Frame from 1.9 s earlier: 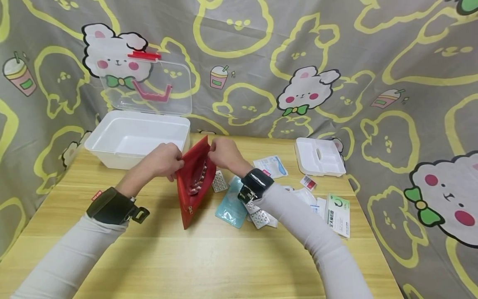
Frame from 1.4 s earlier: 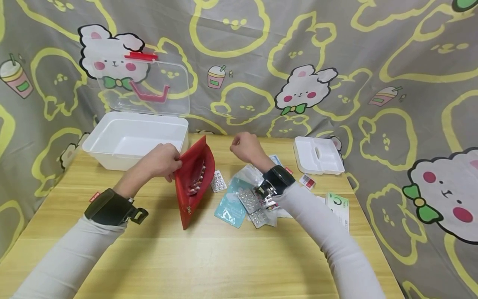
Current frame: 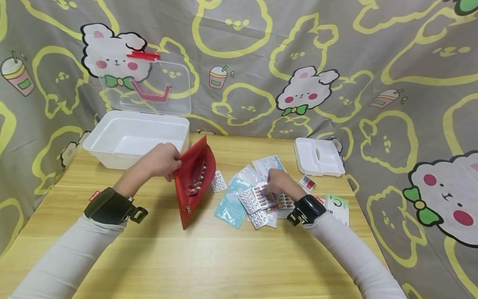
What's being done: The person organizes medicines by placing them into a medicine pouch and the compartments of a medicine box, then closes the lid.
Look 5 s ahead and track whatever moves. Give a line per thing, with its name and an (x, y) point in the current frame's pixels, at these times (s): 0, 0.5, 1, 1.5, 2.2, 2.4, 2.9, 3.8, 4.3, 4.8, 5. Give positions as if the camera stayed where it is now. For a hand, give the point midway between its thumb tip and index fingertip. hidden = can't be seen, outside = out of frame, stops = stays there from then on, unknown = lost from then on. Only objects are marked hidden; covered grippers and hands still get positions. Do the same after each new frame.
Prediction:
blister pack of red and white capsules: (263, 196) (264, 196) (265, 195) (266, 194) (261, 181) (251, 170) (220, 156) (201, 169) (197, 173) stops
right hand: (266, 191) (267, 189) (269, 188) (268, 185) (260, 173) (250, 165) (221, 153) (205, 158) stops

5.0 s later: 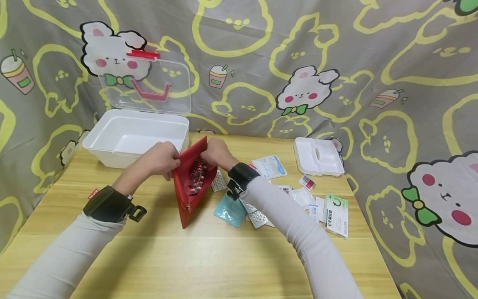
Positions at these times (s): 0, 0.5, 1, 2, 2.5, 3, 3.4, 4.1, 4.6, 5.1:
blister pack of red and yellow capsules: (270, 201) (270, 201) (270, 201) (267, 196) (267, 196) (268, 196) (269, 195) (267, 189) (260, 182) (239, 170)
right hand: (205, 157) (217, 150) (240, 152) (271, 189) (271, 195) (273, 193) (273, 192) (271, 187) (263, 180) (240, 167)

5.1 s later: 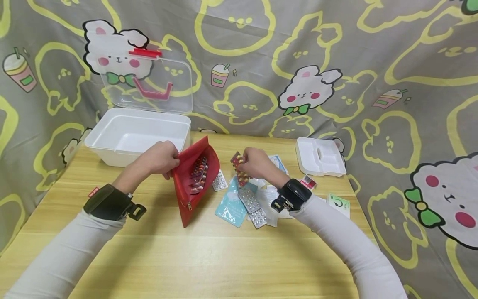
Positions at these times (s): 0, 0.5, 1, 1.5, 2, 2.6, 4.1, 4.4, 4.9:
blister pack of red and yellow capsules: (240, 169) (226, 160) (212, 163) (203, 167) (200, 168) stops
right hand: (242, 167) (228, 158) (215, 162) (207, 163) (204, 162) (207, 162) (264, 159) (283, 176) (287, 192)

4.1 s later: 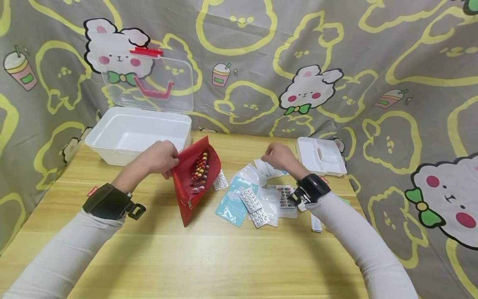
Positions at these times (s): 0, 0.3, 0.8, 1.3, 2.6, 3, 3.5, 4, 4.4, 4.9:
blister pack of dark and orange capsules: (285, 196) (285, 196) (286, 197) (286, 196) (286, 192) (286, 189) (276, 173) (248, 158) (228, 153) (214, 163)
right hand: (265, 159) (284, 175) (288, 192) (289, 193) (289, 184) (289, 182) (279, 168) (248, 154) (227, 149) (217, 158)

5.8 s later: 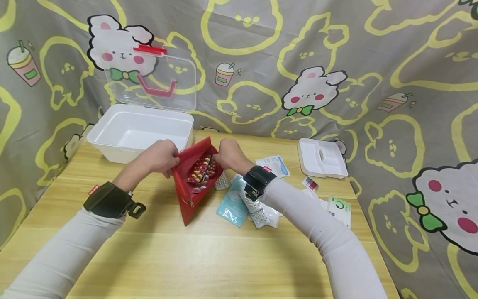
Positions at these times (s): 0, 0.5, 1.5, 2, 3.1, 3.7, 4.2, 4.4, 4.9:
silver blister pack of round tablets: (251, 202) (251, 202) (251, 202) (250, 200) (252, 198) (241, 177) (220, 163) (215, 163) (206, 164)
right hand: (217, 159) (219, 155) (248, 184) (253, 199) (255, 193) (242, 173) (223, 158) (218, 158) (208, 159)

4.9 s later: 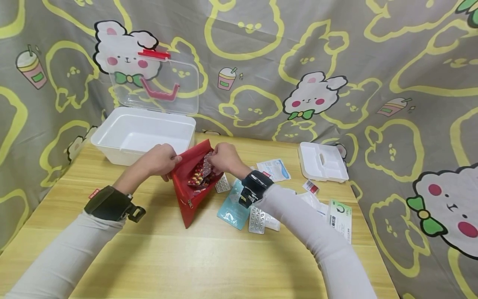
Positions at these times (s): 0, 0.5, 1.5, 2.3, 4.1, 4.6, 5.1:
silver blister pack of round tablets: (257, 221) (257, 221) (257, 221) (257, 221) (259, 220) (257, 218) (252, 206)
right hand: (210, 161) (209, 161) (214, 161) (237, 169) (258, 215) (256, 211) (249, 195)

